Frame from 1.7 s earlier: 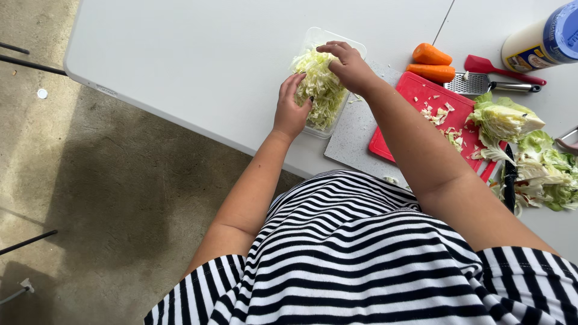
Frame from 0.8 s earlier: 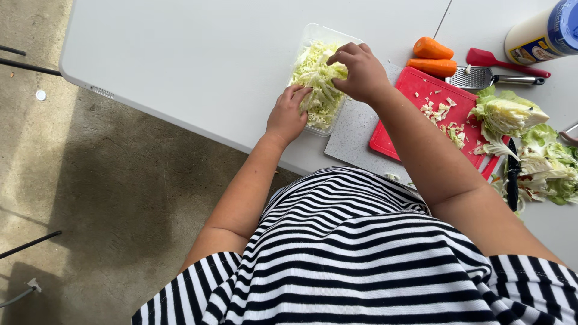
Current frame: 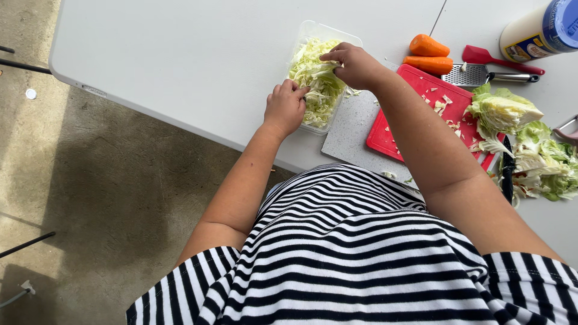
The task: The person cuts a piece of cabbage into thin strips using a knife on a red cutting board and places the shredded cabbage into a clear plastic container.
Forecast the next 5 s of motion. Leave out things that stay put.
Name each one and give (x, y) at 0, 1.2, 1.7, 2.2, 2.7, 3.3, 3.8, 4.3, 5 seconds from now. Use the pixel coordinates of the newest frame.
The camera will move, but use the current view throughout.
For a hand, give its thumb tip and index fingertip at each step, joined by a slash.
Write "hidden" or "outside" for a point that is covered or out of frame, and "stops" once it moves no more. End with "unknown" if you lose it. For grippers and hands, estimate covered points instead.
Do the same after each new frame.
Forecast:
red cutting board: (434, 122) (434, 122) (434, 122) (434, 122) (434, 122) (441, 139) (437, 137) (431, 144) (440, 150)
handful of cabbage shreds: (449, 116) (449, 116) (449, 116) (449, 116) (446, 163) (441, 154) (428, 151) (421, 153) (331, 101)
left hand: (302, 101)/(308, 90) (319, 67)/(326, 47) (322, 84)/(322, 82) (353, 96)/(360, 80) (448, 145)/(462, 124) (441, 128)/(450, 103) (437, 126)/(442, 102) (440, 135)/(447, 112) (277, 91)/(290, 74)
right hand: (337, 71)/(321, 59) (403, 146)/(396, 138) (436, 168)/(432, 160) (461, 169)/(461, 158) (438, 189)/(472, 167) (401, 170)/(433, 126) (414, 153)/(419, 151) (408, 156)/(413, 148) (317, 106)/(325, 93)

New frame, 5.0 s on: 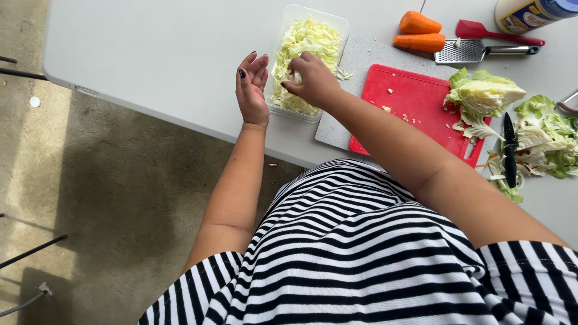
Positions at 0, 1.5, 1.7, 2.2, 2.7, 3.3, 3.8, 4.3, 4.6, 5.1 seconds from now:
handful of cabbage shreds: (294, 78) (305, 67) hidden hidden hidden hidden hidden hidden hidden hidden
left hand: (240, 72)/(254, 54) (294, 85)/(296, 68) (301, 75)/(299, 62) (251, 75)/(251, 57) (253, 85)/(251, 83) (308, 77)/(307, 72) (410, 123)/(408, 118) (416, 139)/(424, 134) (394, 127)/(399, 122) (391, 130)/(396, 125)
right hand: (285, 85)/(292, 71) (317, 63)/(315, 59) (314, 55)/(307, 50) (341, 91)/(340, 74) (347, 84)/(344, 81) (348, 98)/(347, 97) (443, 123)/(439, 116) (435, 140)/(430, 128) (425, 141)/(420, 126) (419, 164)/(412, 153)

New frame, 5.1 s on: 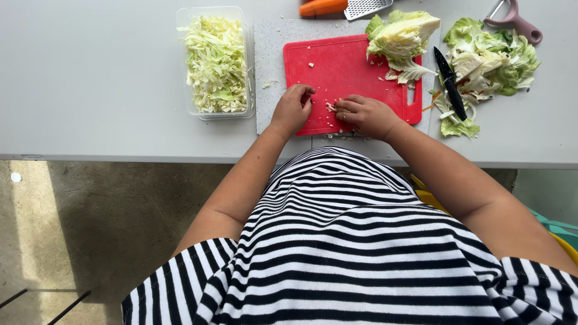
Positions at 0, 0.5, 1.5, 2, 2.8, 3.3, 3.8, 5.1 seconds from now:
cabbage wedge: (403, 36) (403, 36) (403, 36) (383, 34) (375, 44) (371, 55) (379, 60) (425, 48)
left hand: (308, 100)/(311, 93) (233, 96)/(236, 87) (206, 61)/(204, 55) (251, 64)/(248, 47) (345, 57)/(327, 36) (346, 55)/(352, 59) (363, 68)/(363, 59) (344, 58)/(339, 45)
right hand: (347, 124)/(335, 115) (277, 82)/(270, 78) (302, 90)/(297, 80) (409, 9)/outside (405, 44)/(393, 39) (402, 57)/(387, 50) (378, 64)/(379, 50) (461, 41)/(428, 20)

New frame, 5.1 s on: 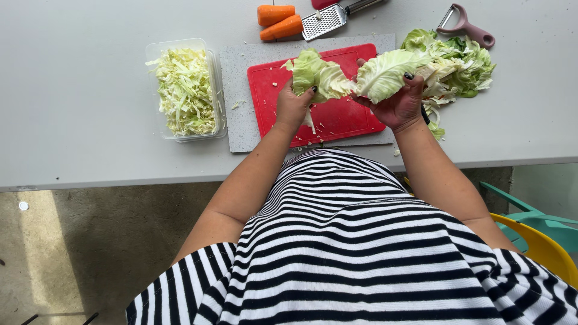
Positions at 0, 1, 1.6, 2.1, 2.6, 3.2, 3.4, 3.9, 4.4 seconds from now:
black kitchen knife: (424, 115) (424, 115) (424, 115) (406, 92) (362, 111) (310, 126) (301, 126) (294, 132) (286, 133)
cabbage wedge: (387, 76) (332, 115) (335, 94) (308, 100) (303, 113) (300, 115) stops
large green outer cabbage leaves: (318, 77) (391, 20) (425, 54) stops
left hand: (313, 90)/(308, 77) (383, 40)/(375, 12) (325, 91)/(315, 62) (305, 110)/(297, 80) (304, 129)/(301, 99) (301, 135)/(302, 108) (301, 134)/(302, 109) (302, 132)/(299, 109) (300, 129)/(296, 109)
right hand: (410, 75)/(381, 54) (331, 130)/(337, 102) (328, 118)/(346, 88) (403, 116)/(413, 98) (376, 112)/(378, 107) (337, 126)/(337, 106) (332, 123)/(327, 103) (329, 131)/(327, 110) (326, 132)/(325, 113)

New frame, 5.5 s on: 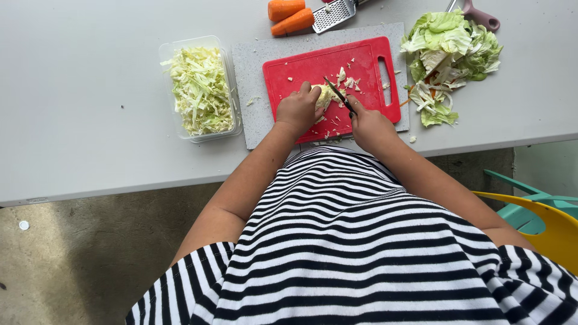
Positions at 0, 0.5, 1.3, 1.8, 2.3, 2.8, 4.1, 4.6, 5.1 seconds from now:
black kitchen knife: (341, 97) (347, 114) (345, 114) (327, 97) (345, 107) (332, 101) (349, 125) (327, 102) (343, 109)
right hand: (354, 116)/(351, 96) (358, 133)/(355, 112) (354, 131)/(352, 112) (338, 115)/(336, 97) (354, 124)/(359, 116) (341, 118)/(346, 110) (356, 138)/(360, 130) (335, 116)/(342, 111) (354, 125)/(360, 121)

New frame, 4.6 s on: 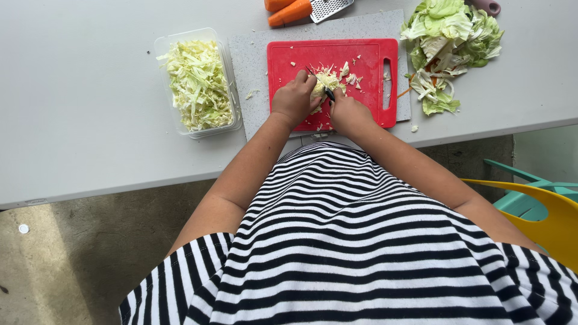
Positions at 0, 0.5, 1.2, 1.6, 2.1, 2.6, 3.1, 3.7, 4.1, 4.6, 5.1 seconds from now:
black kitchen knife: (326, 89) (343, 96) (342, 112) (330, 96) (339, 111) (329, 99) (333, 105) (344, 109) (321, 93) (340, 115) (311, 87)
cabbage wedge: (318, 88) (318, 88) (314, 88) (313, 89) (314, 84) (315, 88) (313, 84) (312, 89) (310, 90) (308, 87) (305, 90)
left hand: (319, 98)/(311, 84) (318, 96)/(310, 83) (316, 98)/(308, 84) (316, 99)/(307, 85) (317, 97)/(307, 83) (316, 99)/(307, 82) (315, 98)/(304, 86) (310, 108)/(308, 89) stops
right hand: (334, 104)/(341, 99) (354, 112)/(360, 108) (350, 124)/(355, 116) (340, 112)/(346, 108) (349, 125)/(355, 118) (338, 114)/(346, 112) (341, 122)/(349, 118) (351, 120)/(357, 122) (328, 107)/(334, 103) (349, 127)/(355, 125) (320, 102)/(326, 99)

